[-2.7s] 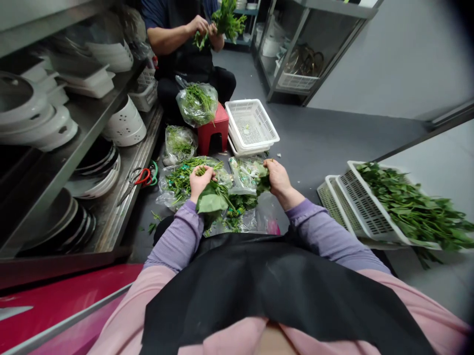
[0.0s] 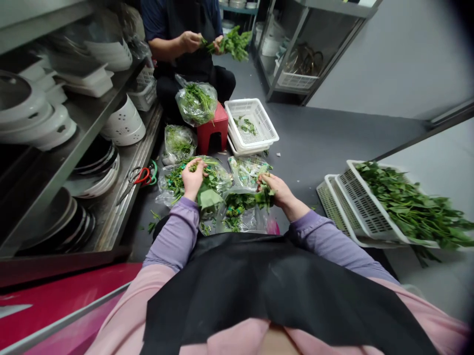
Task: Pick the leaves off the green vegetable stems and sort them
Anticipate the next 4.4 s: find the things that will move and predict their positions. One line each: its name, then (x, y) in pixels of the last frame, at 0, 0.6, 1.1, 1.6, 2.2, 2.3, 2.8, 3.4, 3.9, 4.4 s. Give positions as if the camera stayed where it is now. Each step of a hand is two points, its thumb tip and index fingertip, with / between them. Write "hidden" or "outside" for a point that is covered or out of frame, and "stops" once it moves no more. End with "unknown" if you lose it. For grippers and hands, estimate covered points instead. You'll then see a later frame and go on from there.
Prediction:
bunch of leafy green stems: (207, 192) (216, 207) (216, 207) (211, 196) (221, 217) (219, 217) (222, 216) (217, 211) stops
handful of picked green leaves: (251, 203) (240, 205) (245, 200) (276, 181) (254, 205) (254, 202) (271, 188) (259, 185) (253, 209) (252, 206)
left hand: (206, 161)/(204, 162) (227, 175)/(236, 165) (232, 177)/(237, 169) (209, 163)/(211, 163) (244, 192)/(245, 187) (244, 193)/(244, 189) (243, 193)/(243, 193) (239, 185)/(234, 184) (237, 185)/(237, 184) (239, 181)/(235, 184)

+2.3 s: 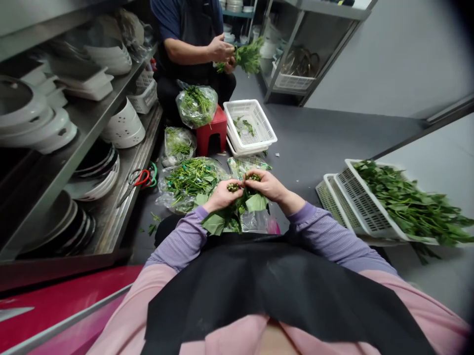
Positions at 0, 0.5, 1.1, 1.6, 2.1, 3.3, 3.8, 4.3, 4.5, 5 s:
bunch of leafy green stems: (220, 217) (222, 215) (218, 211) (216, 212) (219, 212) (207, 192) (240, 192) (282, 191) (276, 204) (234, 210)
handful of picked green leaves: (255, 201) (271, 187) (259, 184) (254, 208) (252, 206) (304, 185) outside hidden hidden hidden
left hand: (244, 193)/(244, 189) (243, 193)/(243, 193) (239, 185)/(235, 185) (238, 185)/(237, 184) (240, 181)/(235, 184) (220, 172)/(213, 174) unknown
right hand: (245, 184)/(243, 182) (267, 165)/(266, 167) (265, 163)/(262, 167) (243, 192)/(241, 191) (255, 180)/(255, 183) (322, 174)/(317, 178) outside (344, 175)/(341, 176) (279, 189)/(271, 185) (245, 197)/(244, 196)

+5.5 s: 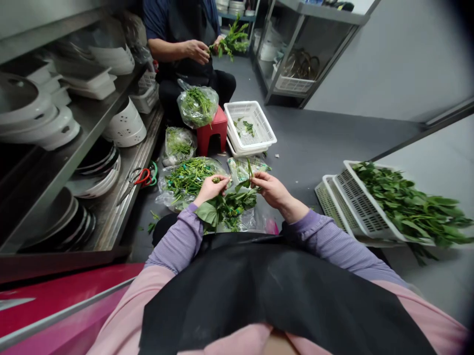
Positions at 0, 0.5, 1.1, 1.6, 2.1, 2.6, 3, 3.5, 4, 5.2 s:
bunch of leafy green stems: (216, 209) (214, 213) (209, 205) (207, 203) (210, 205) (212, 211) (208, 210) (213, 207) (218, 206) (210, 208)
handful of picked green leaves: (244, 194) (243, 208) (253, 180) (234, 205) (243, 200) (246, 206) (241, 203) (241, 197) (240, 204) (237, 195)
left hand: (232, 179)/(228, 181) (238, 183)/(234, 186) (217, 168)/(214, 173) (214, 164)/(221, 161) (227, 174)/(230, 171) (235, 180)/(236, 180) (230, 177)/(227, 180) (221, 171)/(218, 173) (225, 177)/(225, 175) (227, 176)/(223, 177)
right hand: (252, 179)/(252, 179) (242, 194)/(238, 196) (261, 165)/(260, 171) (228, 188)/(227, 186) (236, 183)/(238, 185) (236, 191)/(237, 192) (233, 185)/(233, 187) (237, 189)/(230, 187) (234, 182)/(231, 185) (225, 180)/(226, 180)

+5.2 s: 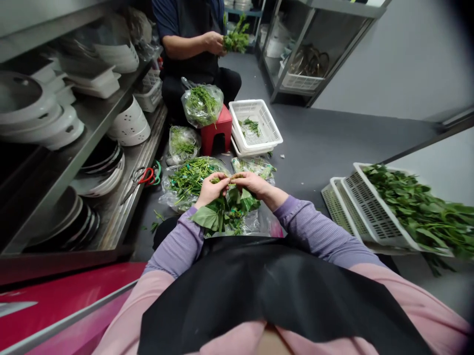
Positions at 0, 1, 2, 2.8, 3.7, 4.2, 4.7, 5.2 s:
bunch of leafy green stems: (213, 212) (202, 200) (218, 208) (215, 207) (216, 213) stops
handful of picked green leaves: (241, 199) (257, 191) (242, 207) (259, 192) (264, 207) (257, 210) (263, 215) (267, 211)
left hand: (232, 179)/(228, 180) (206, 162)/(209, 160) (236, 181)/(236, 177) (224, 170)/(224, 172) (239, 182)/(234, 183) (239, 181)/(233, 185) stops
right hand: (230, 183)/(230, 183) (248, 173)/(248, 174) (234, 190)/(235, 186) (268, 167)/(264, 170) (252, 194)/(247, 193) (244, 194)/(241, 192) (250, 204)/(245, 202) (251, 194)/(252, 201)

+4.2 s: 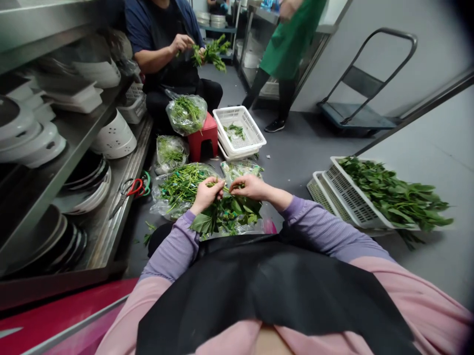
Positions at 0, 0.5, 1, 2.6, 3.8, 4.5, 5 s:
bunch of leafy green stems: (208, 216) (207, 217) (205, 214) (207, 208) (207, 217) (196, 205) (200, 210)
handful of picked green leaves: (246, 207) (252, 211) (255, 207) (233, 196) (233, 205) (233, 202) (238, 204)
left hand: (226, 182)/(221, 186) (227, 183)/(221, 186) (226, 184)/(221, 189) (213, 178)/(212, 181) (218, 177)/(225, 171) (202, 181)/(207, 165) (212, 181)/(216, 174)
right hand: (232, 193)/(229, 192) (238, 202)/(234, 201) (238, 193)/(240, 199) (236, 180)/(239, 182) (223, 184)/(225, 185) (215, 180)/(217, 182) (227, 188)/(227, 192)

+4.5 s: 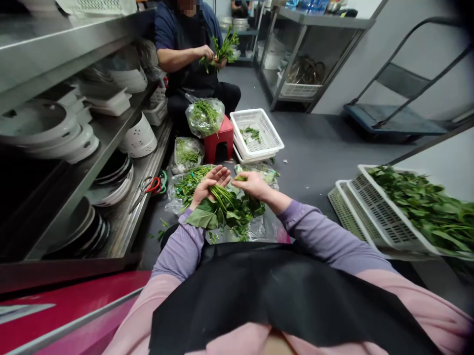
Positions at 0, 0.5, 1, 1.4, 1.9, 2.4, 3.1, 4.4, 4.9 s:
bunch of leafy green stems: (210, 207) (213, 212) (214, 218) (215, 219) (214, 220) (215, 217) (205, 205) (219, 217) (212, 214)
handful of picked green leaves: (247, 207) (252, 209) (263, 216) (249, 217) (253, 207) (260, 220) hidden (243, 212) (266, 211)
left hand: (217, 183)/(222, 168) (226, 184)/(231, 177) (237, 185)/(239, 191) (239, 186)/(240, 193) (238, 185)/(235, 192) (234, 183)/(235, 188) (208, 168)/(212, 172) (240, 188)/(243, 181) (231, 184)/(232, 184)
right hand: (229, 183)/(231, 185) (241, 192)/(241, 196) (246, 198)/(241, 204) (241, 202)/(239, 198) (253, 183)/(251, 188) (249, 199)/(247, 203) unknown

